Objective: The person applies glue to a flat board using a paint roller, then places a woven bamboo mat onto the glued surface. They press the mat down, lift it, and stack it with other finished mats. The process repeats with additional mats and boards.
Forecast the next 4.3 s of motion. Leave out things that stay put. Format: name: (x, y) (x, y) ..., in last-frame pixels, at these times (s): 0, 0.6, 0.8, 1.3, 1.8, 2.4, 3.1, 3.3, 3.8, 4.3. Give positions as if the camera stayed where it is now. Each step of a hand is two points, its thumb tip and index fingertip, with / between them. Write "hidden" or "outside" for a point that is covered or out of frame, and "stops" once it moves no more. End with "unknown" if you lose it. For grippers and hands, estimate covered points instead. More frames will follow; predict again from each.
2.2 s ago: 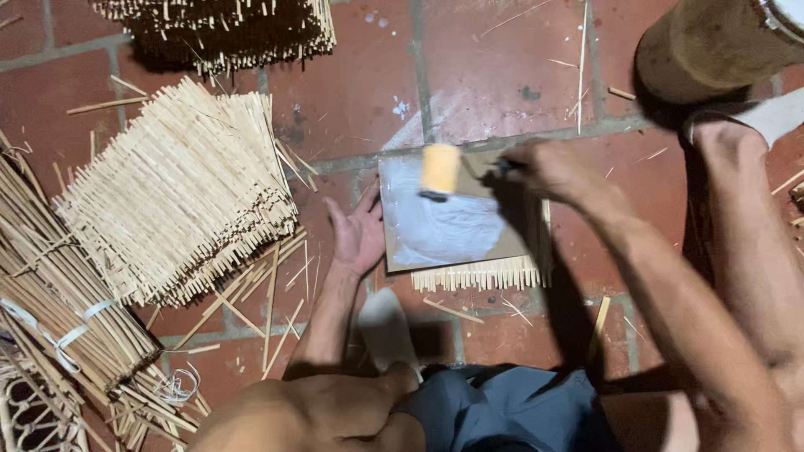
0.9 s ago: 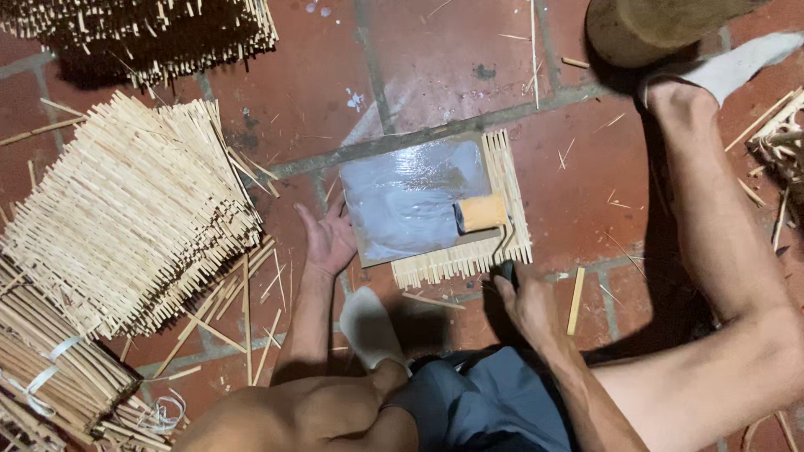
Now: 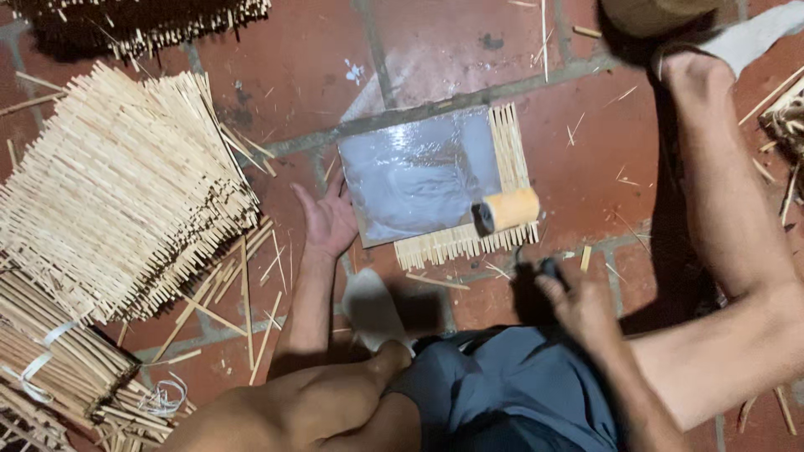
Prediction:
small paint roller with yellow sleeve: (509, 210) (380, 229) (425, 221) (376, 156) (425, 237) hidden hidden hidden hidden hidden
flat brown rectangular board: (422, 177) (422, 172) (423, 171) (426, 168) (426, 170) (421, 173) (422, 172) (421, 173) (430, 125) (444, 188)
left hand: (291, 184)/(350, 164) (276, 179)/(348, 155) (272, 176)/(353, 153) (276, 176)/(367, 153) (272, 179)/(358, 155) (285, 176)/(350, 169) (296, 163)/(350, 169) (304, 158)/(349, 169) (284, 141)/(328, 155) (373, 237)/(363, 220)
right hand: (541, 281)/(553, 267) (465, 226)/(456, 201) (496, 225)/(488, 202) (434, 228)/(435, 206) (485, 299)/(489, 271) (739, 71)/(755, 45) unknown

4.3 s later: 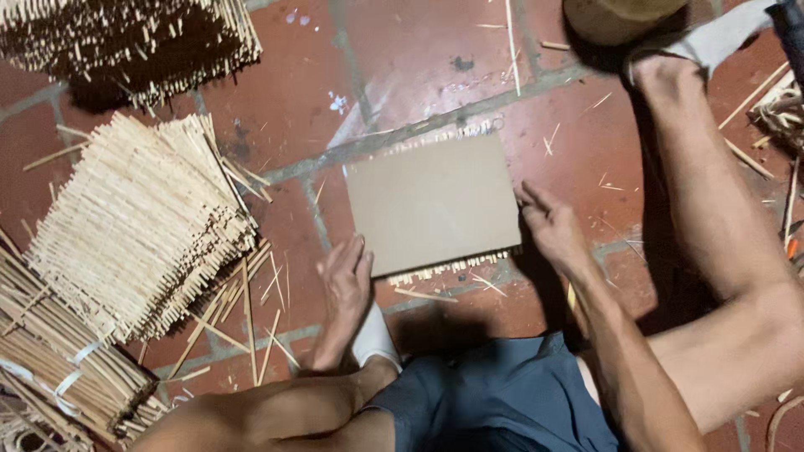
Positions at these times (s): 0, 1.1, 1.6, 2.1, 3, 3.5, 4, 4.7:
flat brown rectangular board: (435, 205) (448, 201) (449, 203) (454, 201) hidden hidden hidden hidden
woven bamboo mat: (436, 205) (436, 205) (436, 205) (441, 198) (393, 240) (433, 219) (433, 224) (438, 237)
left hand: (370, 255)/(360, 239) (400, 260)/(384, 239) (409, 262)/(390, 239) (402, 261)/(393, 242) (317, 215)/(352, 196) (356, 243)/(356, 215) (362, 250)/(353, 226) (364, 263)/(348, 231)
right hand: (528, 209)/(527, 179) (534, 212)/(528, 178) (524, 183)/(529, 177) (515, 185)/(515, 180) (564, 252)/(545, 234) (559, 227)/(558, 207) (509, 226)/(522, 199) (517, 230)/(528, 218)

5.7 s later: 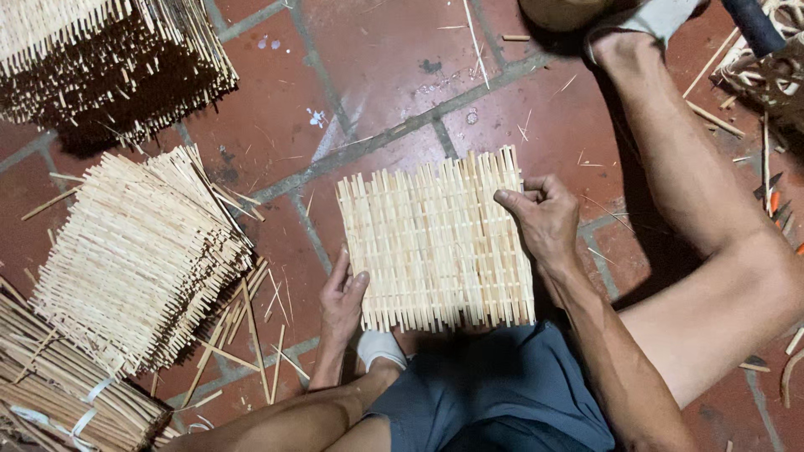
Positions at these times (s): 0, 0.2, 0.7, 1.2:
woven bamboo mat: (437, 242) (433, 243) (425, 236) (418, 195)
left hand: (366, 275)/(346, 247) (361, 271)/(343, 245) (348, 262)/(337, 239) (347, 240)/(328, 216)
right hand: (502, 194)/(517, 190) (503, 196)/(514, 192) (519, 238)/(503, 190) (512, 207)/(512, 172)

